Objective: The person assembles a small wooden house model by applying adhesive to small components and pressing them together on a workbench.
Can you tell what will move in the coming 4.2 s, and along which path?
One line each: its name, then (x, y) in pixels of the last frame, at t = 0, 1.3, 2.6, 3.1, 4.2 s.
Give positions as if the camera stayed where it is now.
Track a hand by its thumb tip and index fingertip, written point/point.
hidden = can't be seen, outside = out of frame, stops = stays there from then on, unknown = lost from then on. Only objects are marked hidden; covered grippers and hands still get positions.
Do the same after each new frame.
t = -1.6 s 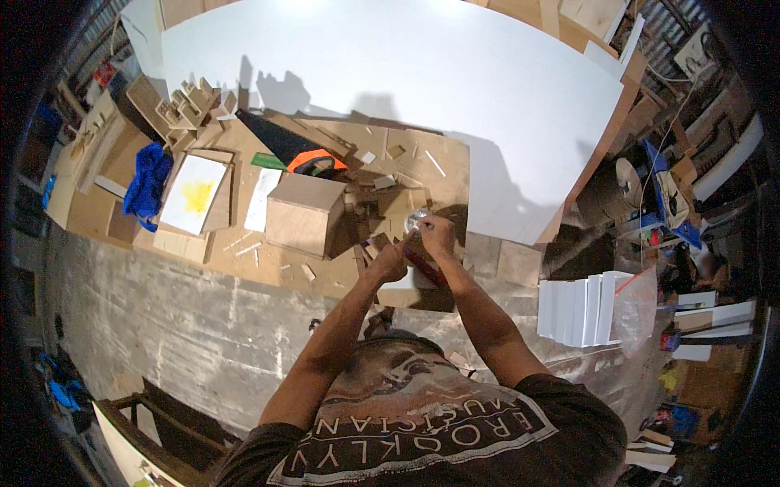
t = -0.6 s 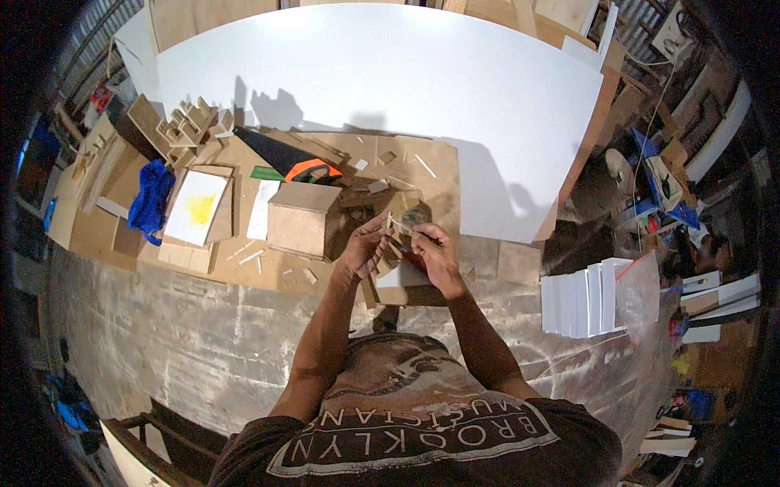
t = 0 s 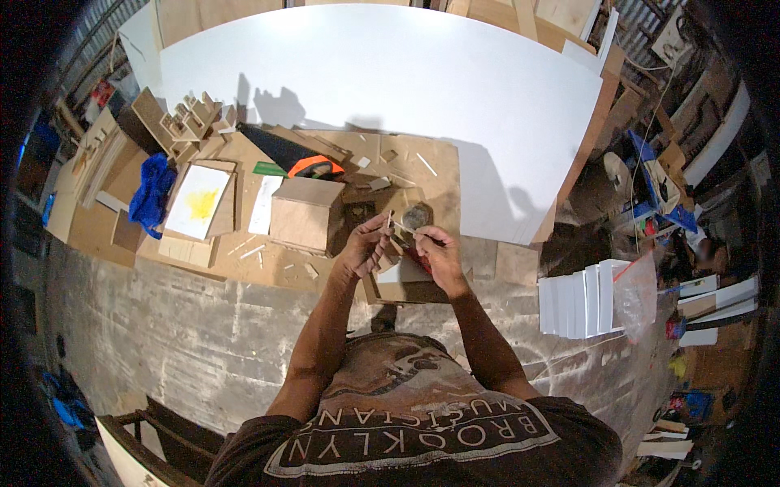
thin glue applicator stick: (403, 228) (413, 224) (396, 246) (399, 244) (415, 215)
small wooden model piece: (389, 224) (386, 234) (389, 253) (378, 257) (402, 242)
left hand: (382, 232)/(390, 216) (379, 242)/(387, 222) (387, 259)/(392, 247) (378, 267)/(378, 251) (403, 253)/(405, 249)
right hand: (420, 238)/(417, 235) (423, 235)/(422, 231) (403, 260)/(407, 248) (388, 268)/(394, 252) (419, 218)/(423, 216)

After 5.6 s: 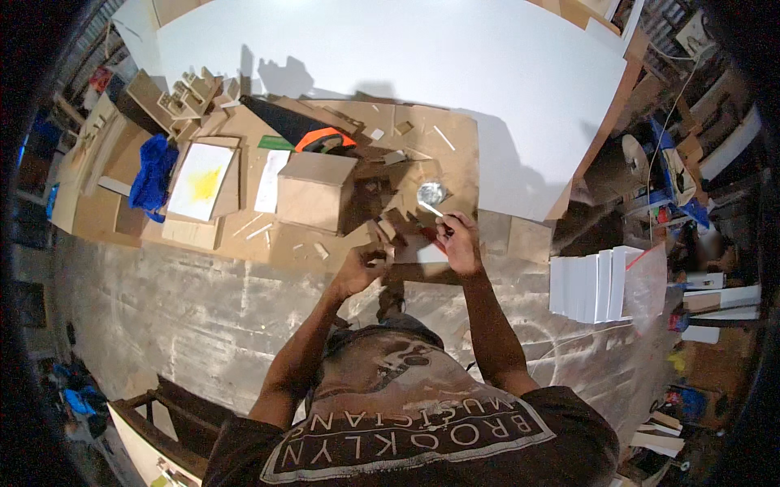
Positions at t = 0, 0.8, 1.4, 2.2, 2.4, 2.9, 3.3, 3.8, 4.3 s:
thin glue applicator stick: (431, 209) (436, 192) (450, 190) (336, 250) (333, 245) (336, 241) stops
small wooden model piece: (389, 253) (352, 279) (329, 281) (249, 311) (243, 313) (240, 308) stops
left hand: (388, 269)/(393, 254) (353, 289)/(352, 274) (330, 292)/(330, 276) (250, 320)/(252, 307) (244, 322)/(245, 311) (241, 318)/(242, 305) stops
right hand: (445, 218)/(448, 220) (442, 194)/(441, 189) (459, 193)/(461, 194) (334, 254)/(337, 249) (330, 247)/(333, 244) (336, 243)/(338, 239) (342, 243)/(344, 239) stops

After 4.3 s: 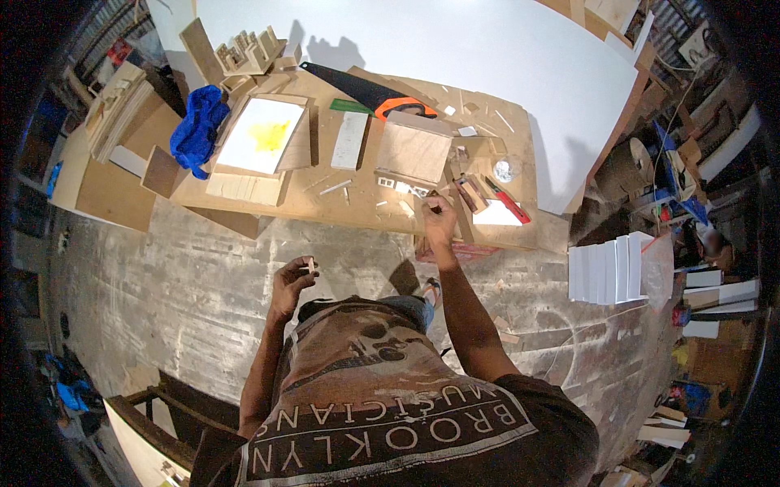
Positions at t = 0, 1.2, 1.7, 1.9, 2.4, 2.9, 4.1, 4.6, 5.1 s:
thin glue applicator stick: (424, 200) (412, 196) (418, 196) (426, 198) (482, 206) (508, 169) (405, 195) stops
small wooden model piece: (311, 264) (306, 265) (311, 263) (309, 261) (313, 262) (337, 276) (266, 278) stops
left hand: (311, 275)/(312, 262) (307, 275)/(308, 261) (310, 273)/(311, 259) (309, 273)/(311, 259) (314, 270)/(315, 257) (339, 284)/(336, 269) (265, 289)/(267, 274) stops
right hand: (425, 203)/(424, 200) (416, 200)/(416, 197) (422, 201)/(422, 198) (426, 202)/(426, 199) (486, 202)/(488, 199) (507, 173)/(509, 167) (391, 204)/(406, 192) (387, 202)/(404, 189) (393, 205)/(407, 187)

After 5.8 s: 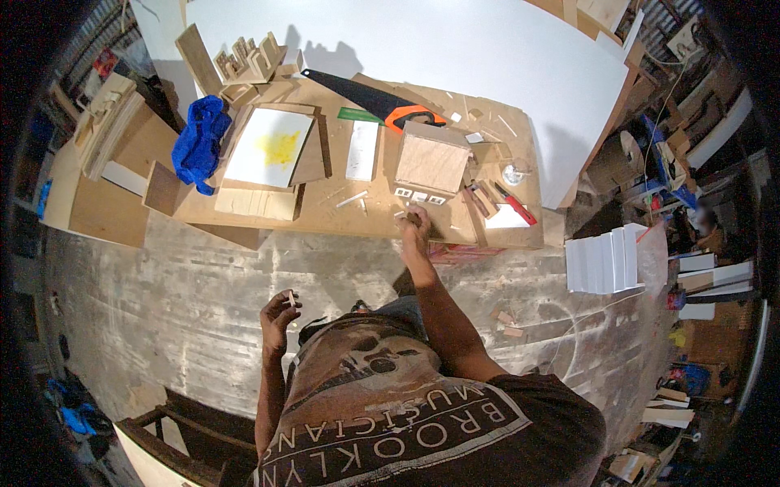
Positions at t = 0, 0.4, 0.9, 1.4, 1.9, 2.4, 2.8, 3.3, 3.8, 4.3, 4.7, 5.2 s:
thin glue applicator stick: (408, 207) (499, 199) (513, 174) stops
small wooden model piece: (292, 298) (313, 295) (357, 289) (395, 223) (415, 199) (416, 196) (414, 196) (415, 196) (415, 197) (416, 196) (411, 212) (410, 219)
left hand: (292, 309)/(292, 294) (314, 303)/(314, 289) (361, 298)/(356, 284) (405, 246)/(399, 218) (415, 231)/(424, 223) (422, 226)/(424, 212) (423, 230)/(426, 216) (424, 230)/(424, 210) (424, 229)/(422, 206) (425, 228)/(424, 215) (415, 224)/(413, 207) (407, 223)/(412, 218)
right hand: (398, 221)/(405, 206) (499, 205)/(505, 196) (517, 183)/(517, 184) (510, 184)/(514, 174) (432, 219)/(429, 196) (434, 220)/(427, 195) (432, 220)/(425, 194) (435, 220)/(428, 195) (434, 217)/(427, 196) (433, 220)/(427, 197) (427, 223)/(426, 216) (417, 227)/(417, 220)

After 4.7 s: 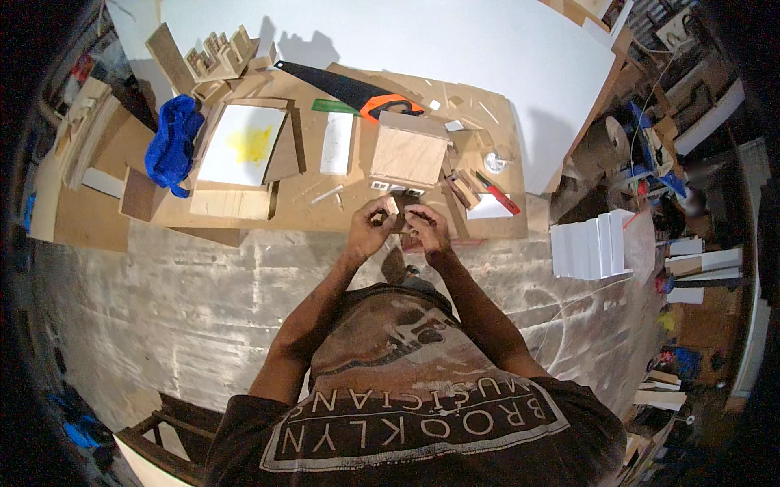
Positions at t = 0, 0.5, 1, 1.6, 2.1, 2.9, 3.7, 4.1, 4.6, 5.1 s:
small wooden model piece: (391, 206) (390, 214) (394, 200) (397, 191) stops
left hand: (395, 217)/(394, 200) (387, 218)/(392, 212) (390, 205)/(392, 202) (394, 195)/(392, 194) stops
right hand: (409, 217)/(407, 209) (397, 222)/(398, 214) (402, 204)/(402, 206) (404, 192)/(406, 194) (405, 190)/(407, 193) (408, 191)/(408, 194) (403, 190)/(406, 194) (404, 191)/(406, 192) (399, 188)/(402, 188) (400, 192)/(398, 190)

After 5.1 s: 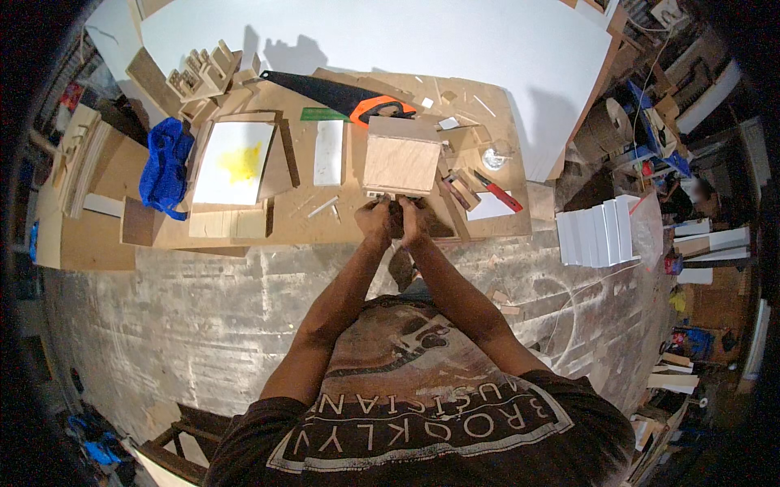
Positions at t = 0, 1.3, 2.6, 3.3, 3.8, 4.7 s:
left hand: (388, 196)/(390, 201) (374, 223)/(373, 218) (388, 201)/(385, 194) (390, 200)/(389, 194) (380, 199)/(384, 203) (308, 368)/(309, 371)
right hand: (399, 197)/(398, 195) (418, 213)/(416, 210) (402, 197)/(404, 195) (405, 196)/(407, 194) (408, 201)/(408, 202) (464, 362)/(467, 367)

